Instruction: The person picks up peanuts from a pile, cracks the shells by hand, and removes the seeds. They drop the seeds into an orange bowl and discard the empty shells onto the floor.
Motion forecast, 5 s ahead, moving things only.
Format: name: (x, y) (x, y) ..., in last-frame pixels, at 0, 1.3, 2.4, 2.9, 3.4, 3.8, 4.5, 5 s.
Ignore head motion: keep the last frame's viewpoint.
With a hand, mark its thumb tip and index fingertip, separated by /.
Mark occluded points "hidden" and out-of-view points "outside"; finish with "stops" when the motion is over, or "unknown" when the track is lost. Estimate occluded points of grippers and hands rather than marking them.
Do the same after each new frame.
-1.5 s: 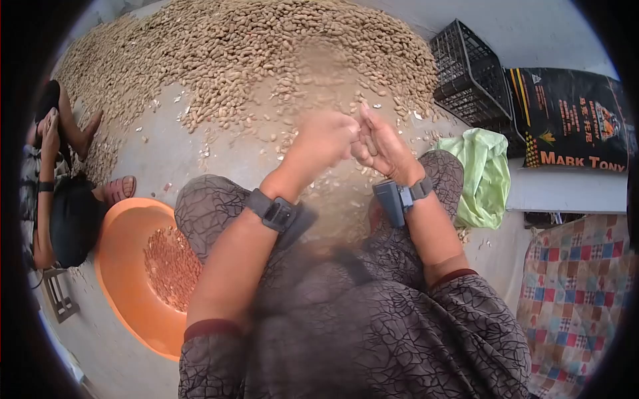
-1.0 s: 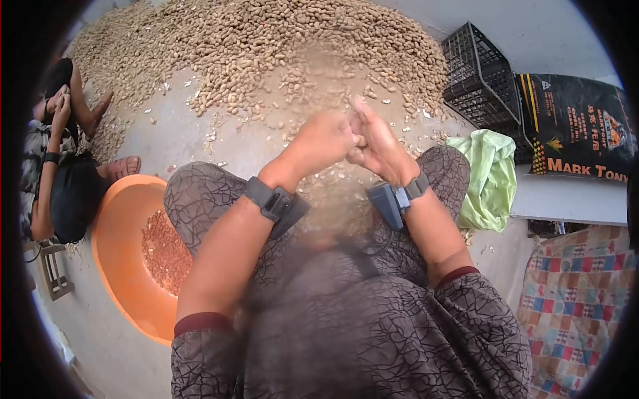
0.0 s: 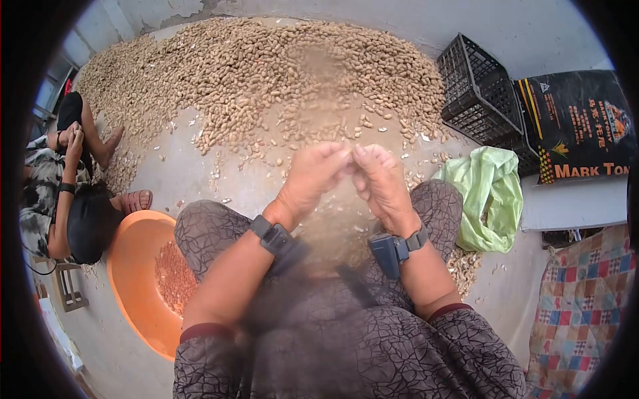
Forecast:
peanut pod: (351, 152) hidden (347, 157) (338, 156) (349, 155) (348, 170) (364, 165) (356, 166)
left hand: (348, 156)/(355, 154) (372, 179)/(379, 183) (341, 151)/(353, 147) (340, 158)/(345, 152) (342, 141)/(351, 150) (346, 149)/(356, 158) (348, 151)/(355, 162) (355, 163)/(365, 153)
right hand: (364, 148)/(353, 157) (354, 161)/(338, 162) (352, 154)/(349, 163) (350, 153)/(347, 157) (357, 160)/(354, 149) (356, 178)/(353, 164) (372, 166)/(367, 160) (366, 157)/(361, 161)

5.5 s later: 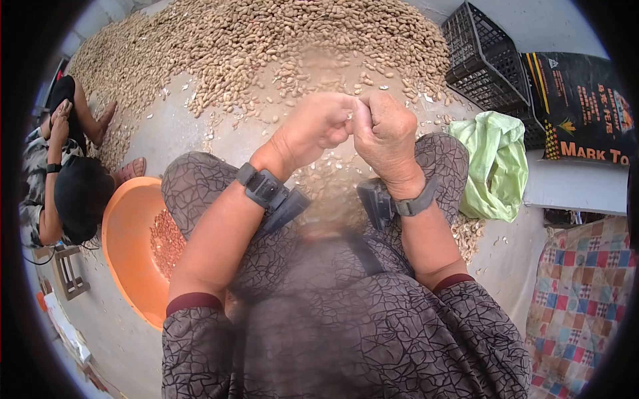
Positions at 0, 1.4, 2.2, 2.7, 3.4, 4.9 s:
peanut pod: hidden hidden (352, 99) (358, 97) (369, 102) hidden
left hand: (346, 114)/(364, 110) (361, 117)/(359, 122) (349, 97)/(351, 108) (352, 103)/(356, 101) (362, 103)/(365, 122) (134, 210)/(144, 220)
right hand: (361, 105)/(364, 109) (366, 90)/(347, 112) (359, 105)/(363, 97) (354, 103)/(360, 94) (362, 106)/(369, 106) (383, 89)/(373, 92)

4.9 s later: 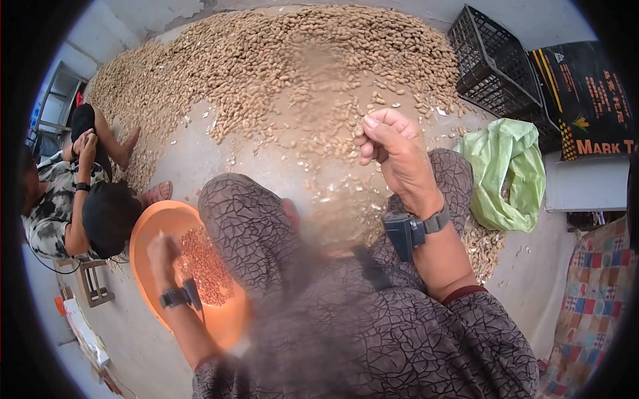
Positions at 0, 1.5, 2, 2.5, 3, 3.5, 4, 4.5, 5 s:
peanut pod: hidden (358, 127) (353, 128) hidden hidden hidden (362, 102) (367, 111) hidden
left hand: (162, 232)/(171, 240) (356, 127)/(354, 155) (347, 124)/(359, 139) (357, 138)/(374, 140) (370, 146)/(388, 145) (378, 133)/(391, 141) (361, 104)/(378, 101) (361, 115)/(372, 107) (346, 111)/(360, 110)
right hand: (373, 120)/(364, 123) (365, 125)/(363, 143) (361, 128)/(359, 147) (352, 139)/(347, 124) (366, 130)/(346, 131) (371, 119)/(355, 119) (385, 101)/(367, 103) (376, 114)/(367, 125) (467, 113)/(463, 112)

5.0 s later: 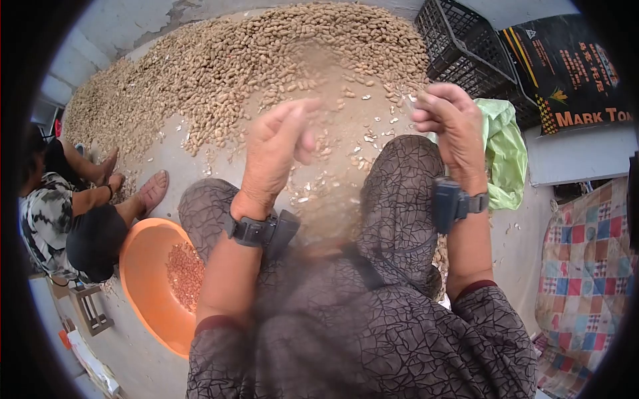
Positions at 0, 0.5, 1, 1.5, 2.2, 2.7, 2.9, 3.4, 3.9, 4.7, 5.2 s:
left hand: (303, 108)/(319, 105) (198, 114)/(213, 107) (160, 159)/(172, 151) (183, 149)/(196, 143) (192, 139)/(206, 136) (203, 125)/(216, 123) (208, 121)/(221, 119) (205, 120)/(217, 118) (199, 125)/(213, 123) (203, 120)/(217, 120) (291, 104)/(303, 97)
right hand: (431, 95)/(427, 94) (432, 212)/(432, 211) (408, 216)/(409, 218) (401, 223)/(402, 225) (398, 225)/(399, 228) (398, 227)/(400, 230) (400, 228)/(402, 231) (402, 227)/(404, 230) (404, 226)/(405, 229) (404, 218)/(406, 222) (444, 153)/(442, 154)

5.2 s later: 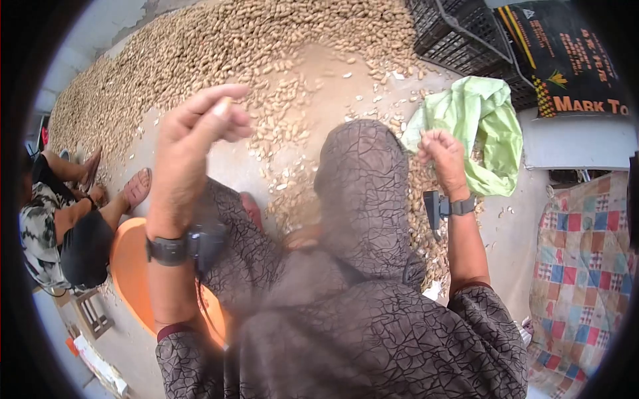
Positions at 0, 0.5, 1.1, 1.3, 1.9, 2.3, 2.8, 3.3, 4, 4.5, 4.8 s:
peanut pod: hidden (280, 113) (245, 133) (239, 126) (268, 124) (277, 135) (257, 123) (238, 112) (260, 118) (255, 104) (254, 107)
left hand: (226, 104)/(246, 91) (261, 117)/(278, 99) (221, 127)/(229, 123) (234, 134)/(249, 120) (269, 136)/(285, 110) (282, 157)/(296, 142) (252, 121)/(282, 105) (235, 117)/(250, 114) (255, 116)/(266, 122) (248, 107)/(264, 113) (249, 112)/(264, 113)
right hand: (427, 138)/(425, 139) (284, 121)/(288, 115) (249, 132)/(252, 127) (253, 128)/(255, 114) (257, 136)/(254, 117) (264, 136)/(258, 133) (256, 108)/(245, 117) (241, 105)/(240, 112) (263, 105)/(260, 109) (261, 102)/(259, 104) (258, 107)/(256, 107)

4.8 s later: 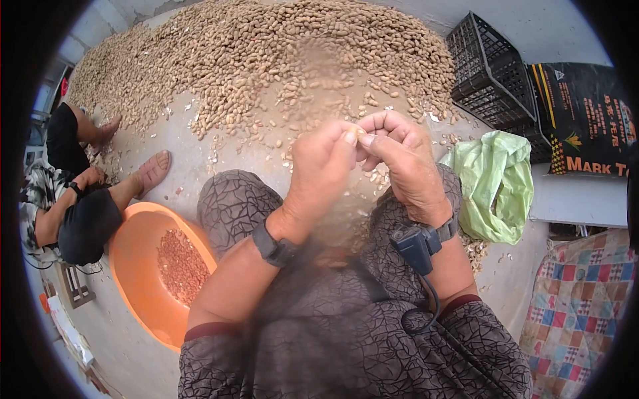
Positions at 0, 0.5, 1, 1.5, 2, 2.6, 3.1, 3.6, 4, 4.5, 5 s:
peanut pod: (357, 133) (362, 143) (354, 132) (355, 129) (353, 126) (368, 135) (354, 137) (355, 145) (352, 141) (345, 142) (346, 144)
left hand: (352, 136)/(363, 141) (359, 141)/(356, 150) (341, 124)/(357, 123) (348, 126)/(356, 141) (348, 122)/(361, 150) (361, 140)/(361, 153) (335, 124)/(351, 135) (349, 134)/(350, 156) (334, 134)/(353, 136) (337, 140)/(350, 138) (340, 145)/(350, 144)
right hand: (367, 135)/(359, 133) (367, 143)/(361, 138) (367, 135)/(361, 138) (365, 132)/(361, 144) (362, 126)/(356, 139) (373, 125)/(372, 147) (373, 140)/(366, 137) (373, 148)/(364, 146) (386, 141)/(381, 139) (354, 145)/(351, 140) (358, 151)/(351, 148)

